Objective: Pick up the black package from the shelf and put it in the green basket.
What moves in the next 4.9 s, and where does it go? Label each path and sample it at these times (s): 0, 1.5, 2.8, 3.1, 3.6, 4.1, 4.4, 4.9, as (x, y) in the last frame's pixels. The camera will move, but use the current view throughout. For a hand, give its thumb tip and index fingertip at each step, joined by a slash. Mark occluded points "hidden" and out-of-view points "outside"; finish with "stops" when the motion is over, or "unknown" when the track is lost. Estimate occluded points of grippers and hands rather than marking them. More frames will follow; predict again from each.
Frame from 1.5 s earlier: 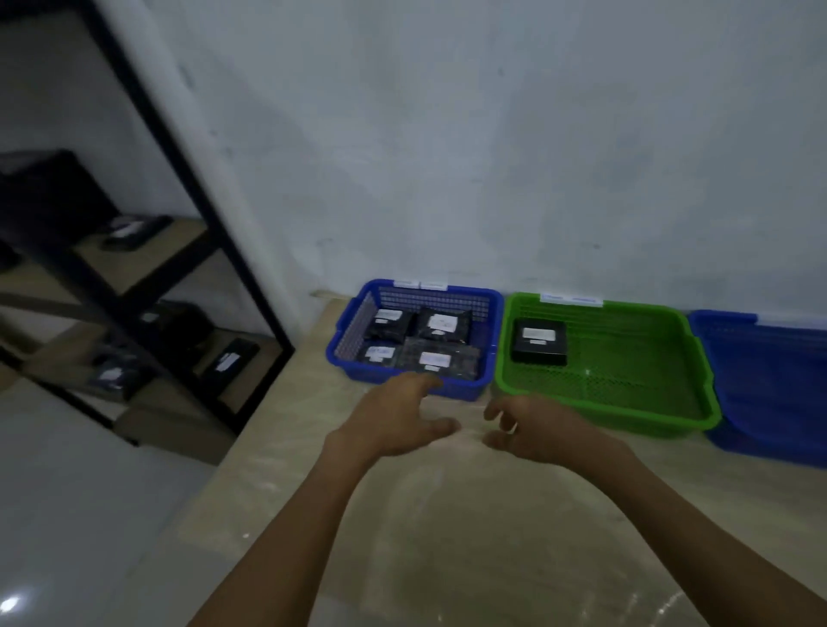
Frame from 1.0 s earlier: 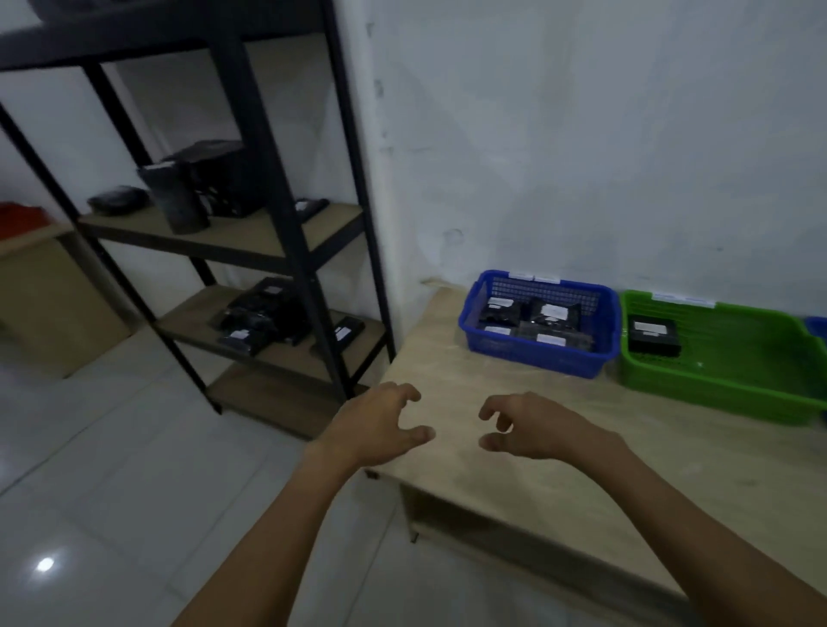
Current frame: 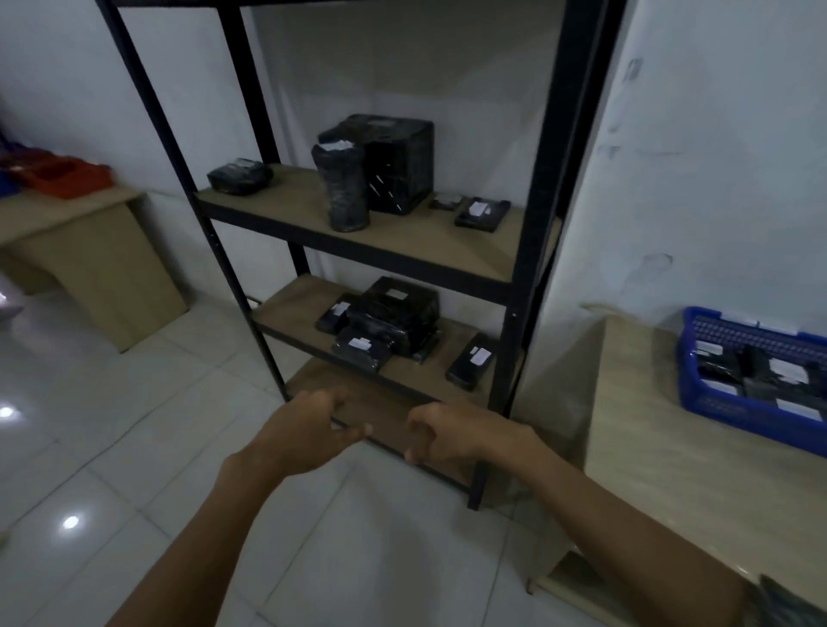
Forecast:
square black wrapped package with RETURN label: (240, 177) (240, 177) (234, 171) (238, 173) (243, 179) (222, 246) (199, 272) (206, 383)
left hand: (373, 423)/(358, 396) (218, 207)/(225, 205) (233, 214)/(233, 205) (232, 215)/(232, 205) (224, 231)/(229, 205) (182, 286)/(192, 282) (171, 305)/(177, 302) (189, 397)/(202, 391)
right hand: (405, 453)/(410, 426) (232, 189)/(239, 194) (221, 172)/(258, 169) (228, 178)/(261, 171) (231, 183)/(267, 179) (207, 250)/(250, 241) (180, 281)/(230, 268) (181, 388)/(246, 378)

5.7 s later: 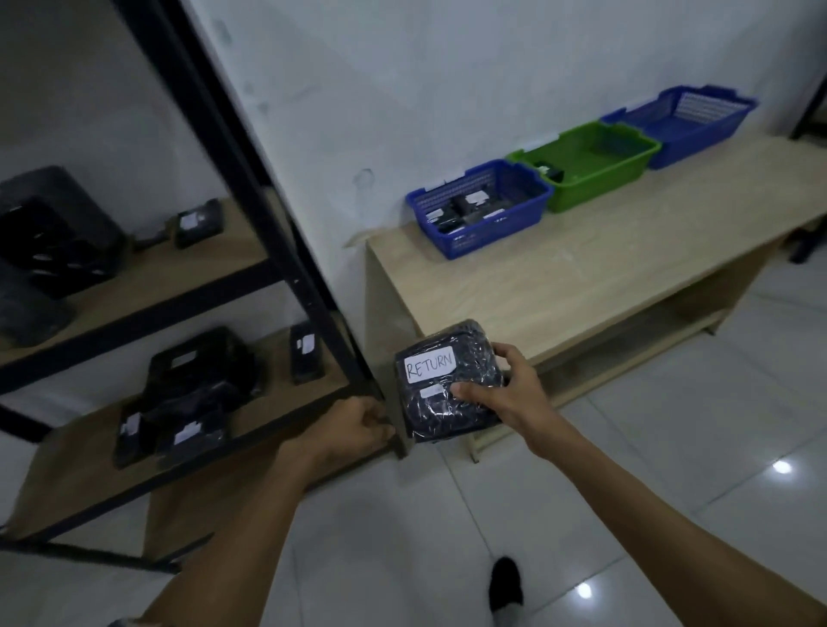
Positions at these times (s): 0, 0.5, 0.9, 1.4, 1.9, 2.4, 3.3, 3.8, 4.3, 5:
square black wrapped package with RETURN label: (447, 381) (566, 258) (622, 211) (618, 168) (605, 147) (597, 152) (573, 169) stops
left hand: (389, 431)/(387, 427) (512, 272)/(500, 270) (574, 233)/(558, 234) (573, 178)/(562, 182) (563, 168)/(550, 172) (563, 160)/(544, 158) (545, 178)/(525, 164) (543, 176)/(519, 161) stops
right hand: (454, 392)/(480, 347) (576, 255)/(599, 233) (637, 204)/(651, 185) (631, 157)/(640, 144) (616, 135)/(623, 125) (608, 133)/(611, 135) (580, 154)/(582, 154) (572, 167)/(584, 150) stops

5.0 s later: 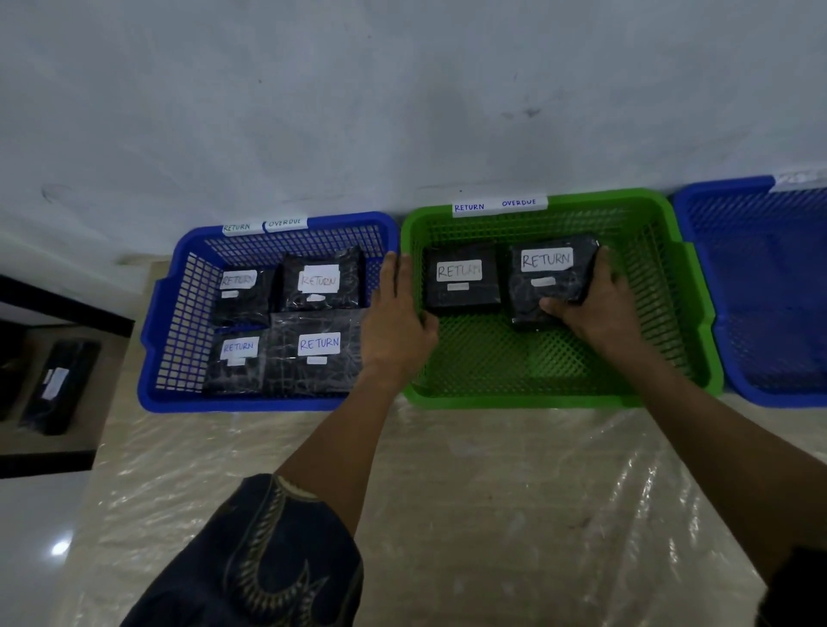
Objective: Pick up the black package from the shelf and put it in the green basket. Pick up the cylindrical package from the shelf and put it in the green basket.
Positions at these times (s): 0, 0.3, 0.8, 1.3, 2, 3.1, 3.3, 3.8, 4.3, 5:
left hand: (432, 310)/(402, 252) (430, 310)/(403, 254) (431, 310)/(404, 254) (437, 313)/(404, 254) (409, 414)/(402, 367) outside outside outside outside outside
right hand: (540, 301)/(608, 247) (533, 296)/(599, 243) (527, 292)/(597, 242) (544, 329)/(591, 283) (521, 432)/(537, 396) outside outside outside outside outside

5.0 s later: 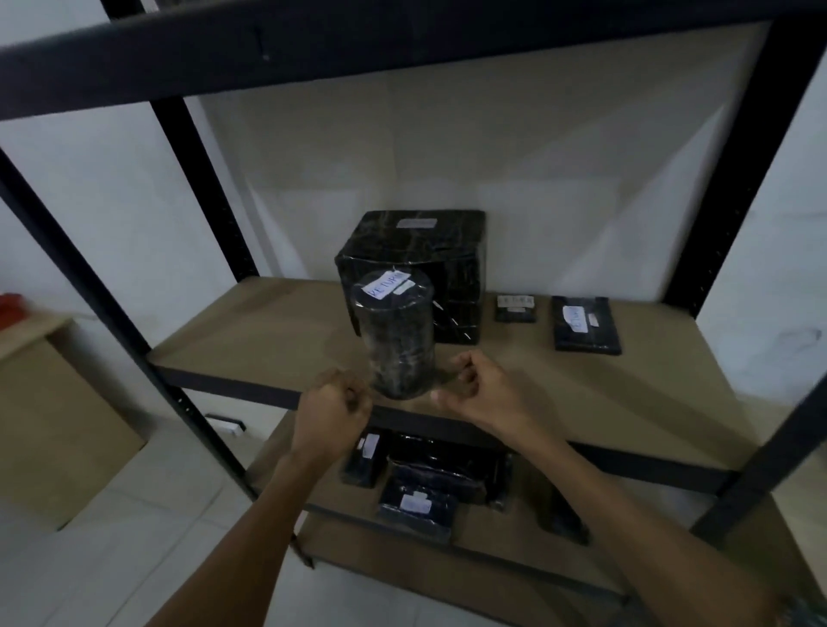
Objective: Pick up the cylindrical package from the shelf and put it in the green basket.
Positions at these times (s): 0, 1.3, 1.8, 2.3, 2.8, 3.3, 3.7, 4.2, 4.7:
cylindrical black wrapped package: (395, 332) (394, 327) (401, 327) (407, 355) (493, 496) outside outside hidden hidden
left hand: (360, 398)/(358, 402) (362, 366)/(362, 353) (361, 366)/(362, 352) (362, 378)/(360, 364) (415, 561)/(407, 567) outside outside outside outside
right hand: (430, 394)/(447, 369) (358, 372)/(425, 325) (365, 372)/(430, 339) (369, 407)/(433, 358) (448, 584)/(522, 472) outside unknown

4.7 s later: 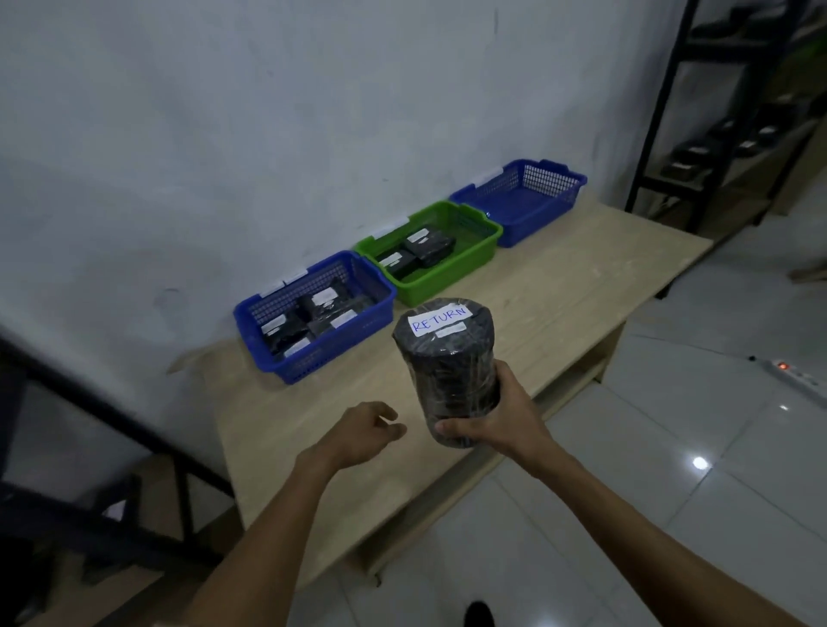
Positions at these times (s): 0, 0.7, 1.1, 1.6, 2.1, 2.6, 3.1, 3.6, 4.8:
cylindrical black wrapped package: (448, 371) (508, 213) (466, 192) (418, 210) (397, 239) (403, 249) (406, 245) (406, 248) (409, 257)
left hand: (407, 424)/(397, 415) (466, 286)/(455, 291) (426, 253)/(426, 256) (389, 262)/(372, 262) (381, 261)/(369, 266) (380, 272)/(366, 262) (384, 275)/(366, 260) (383, 275)/(366, 260) (391, 368)/(369, 375)
right hand: (438, 430)/(471, 364) (505, 260)/(512, 234) (466, 234)/(471, 211) (422, 250)/(425, 226) (406, 277)/(407, 255) (419, 277)/(408, 263) (421, 272)/(412, 261) (420, 276)/(413, 261) (446, 356)/(435, 344)

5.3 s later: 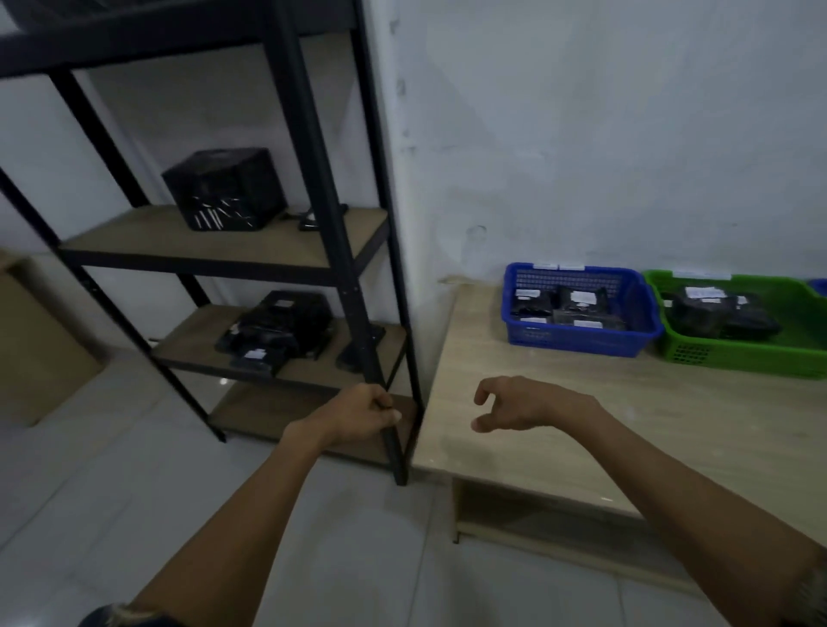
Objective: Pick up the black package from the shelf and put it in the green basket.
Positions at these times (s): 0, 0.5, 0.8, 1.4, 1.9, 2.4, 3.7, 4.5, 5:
thin flat black package with RETURN label: (311, 220) (311, 220) (311, 220) (311, 220) (311, 220) (315, 214) (290, 250) (317, 367) (374, 417)
left hand: (400, 414)/(394, 415) (291, 361)/(290, 363) (263, 315)/(265, 312) (258, 256)/(262, 253) (281, 248)/(286, 234) (278, 246)/(285, 233) (263, 250)/(269, 250) (291, 386)/(300, 381) (331, 430)/(339, 423)
right hand: (470, 426)/(476, 401) (327, 364)/(339, 349) (271, 320)/(283, 311) (254, 252)/(260, 253) (289, 247)/(304, 230) (291, 230)/(314, 218) (269, 272)/(296, 255) (294, 404)/(331, 373) (342, 457)/(391, 433)

